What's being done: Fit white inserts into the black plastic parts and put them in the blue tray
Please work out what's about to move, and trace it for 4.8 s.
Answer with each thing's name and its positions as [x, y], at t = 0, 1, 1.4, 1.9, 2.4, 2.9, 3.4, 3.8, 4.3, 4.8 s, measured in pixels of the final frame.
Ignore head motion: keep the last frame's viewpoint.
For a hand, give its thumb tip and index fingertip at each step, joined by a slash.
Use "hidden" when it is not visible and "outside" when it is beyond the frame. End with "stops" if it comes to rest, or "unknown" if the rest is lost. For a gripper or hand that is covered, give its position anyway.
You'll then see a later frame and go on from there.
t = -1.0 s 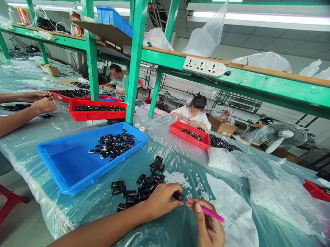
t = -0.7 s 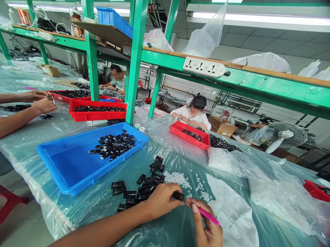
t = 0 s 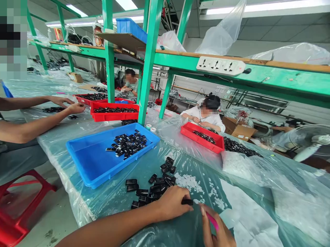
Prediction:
black plastic part: [187, 202] [191, 202] [195, 200] stops
pink tweezers: hidden [229, 223] [233, 217] [228, 214] [228, 215] [229, 215] stops
left hand: [194, 211]/[190, 204] [198, 215]/[200, 206] [199, 209]/[200, 200] [200, 209]/[201, 201] [200, 207]/[201, 199] [201, 209]/[200, 199] [199, 209]/[200, 189] stops

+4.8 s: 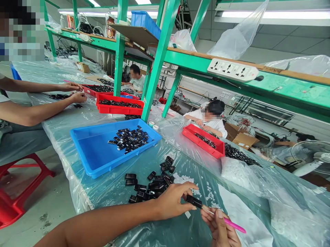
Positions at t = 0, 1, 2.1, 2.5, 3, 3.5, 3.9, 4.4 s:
black plastic part: [194, 201] [198, 201] [197, 202] [195, 204] [189, 219] stops
pink tweezers: [227, 221] [231, 221] [231, 221] [229, 219] [226, 226] [208, 231] [208, 229] [206, 228]
left hand: [197, 210]/[199, 190] [201, 212]/[203, 198] [200, 212]/[203, 198] [197, 215]/[201, 203] [189, 233]/[195, 222] [186, 237]/[194, 231] [187, 239]/[193, 230] [188, 241]/[194, 230]
right hand: [217, 209]/[212, 209] [221, 210]/[217, 208] [220, 209]/[215, 208] [218, 209]/[214, 208] [214, 218]/[209, 221] [197, 226]/[195, 229] stops

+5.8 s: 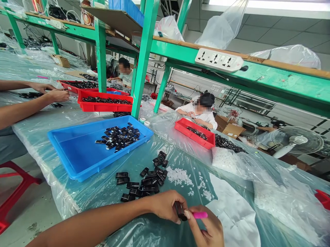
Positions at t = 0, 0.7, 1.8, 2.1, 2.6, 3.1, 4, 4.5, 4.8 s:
black plastic part: [180, 211] [181, 211] [180, 210] [181, 211] [182, 212] [181, 187] [177, 180] [180, 183] [184, 193]
pink tweezers: [197, 215] [200, 218] [199, 216] [200, 217] [201, 217] [205, 198] [228, 215] stops
small white square insert: [181, 204] [181, 204] [181, 204] [181, 204] [181, 204] [181, 204] [181, 204] [189, 197] [194, 193]
left hand: [184, 236]/[187, 219] [185, 233]/[188, 218] [186, 236]/[188, 218] [186, 236]/[187, 218] [185, 236]/[188, 218] [183, 201]/[183, 188] [183, 189]/[179, 185] [180, 192]/[184, 187] [189, 197]/[187, 198]
right hand: [189, 213]/[188, 217] [191, 214]/[190, 218] [190, 214]/[189, 218] [192, 213]/[191, 219] [192, 214]/[191, 219] [202, 203]/[203, 195] [195, 203]/[191, 200] [187, 201]/[182, 197] [197, 195]/[197, 189]

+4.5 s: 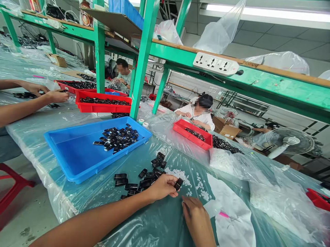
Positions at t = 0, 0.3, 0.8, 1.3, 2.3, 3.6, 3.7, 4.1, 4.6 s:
black plastic part: [178, 184] [183, 193] [184, 196] [185, 194] [181, 193] stops
translucent glue squeeze bottle: [211, 208] [211, 208] [211, 208] [211, 208] [207, 202] [210, 196] [208, 197] [202, 198] [204, 201]
left hand: [179, 192]/[182, 188] [187, 197]/[185, 199] [188, 201]/[187, 201] [188, 197]/[190, 200] [188, 203]/[183, 194] [185, 199]/[184, 191] [185, 199]/[184, 191] [182, 198]/[183, 191] [182, 199]/[184, 193]
right hand: [185, 202]/[181, 198] [195, 195]/[195, 189] [191, 197]/[190, 192] [190, 199]/[188, 190] [203, 199]/[203, 196] [215, 195]/[209, 195] [214, 195]/[208, 201] [207, 194]/[203, 202] [206, 196]/[203, 195]

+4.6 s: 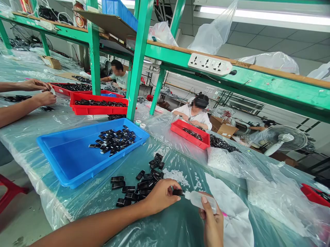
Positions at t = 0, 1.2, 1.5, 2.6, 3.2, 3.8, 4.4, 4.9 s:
translucent glue squeeze bottle: [202, 201] [202, 205] [201, 205] [202, 205] [202, 206] [202, 207] [200, 206] [203, 208]
left hand: [180, 200]/[182, 193] [180, 202]/[181, 196] [183, 207]/[182, 200] [182, 204]/[184, 199] [181, 205]/[182, 200] [182, 206]/[180, 200] [181, 205]/[179, 198] [182, 200]/[186, 200]
right hand: [203, 195]/[201, 195] [202, 198]/[202, 198] [200, 199]/[201, 198] [200, 198]/[201, 198] [198, 200]/[201, 200] [200, 200]/[201, 200] [198, 202]/[200, 199] [198, 203]/[202, 201]

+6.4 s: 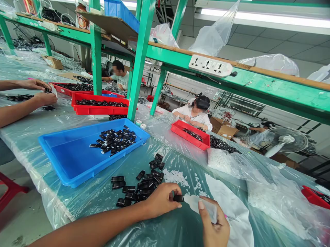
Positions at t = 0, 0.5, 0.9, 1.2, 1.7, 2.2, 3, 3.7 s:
right hand: [201, 200]/[202, 200] [198, 203]/[201, 202] [203, 200]/[203, 201] [199, 201]/[200, 202] [199, 203]/[202, 202] [202, 201]/[204, 201] [199, 202]/[201, 201] [209, 197]/[203, 199]

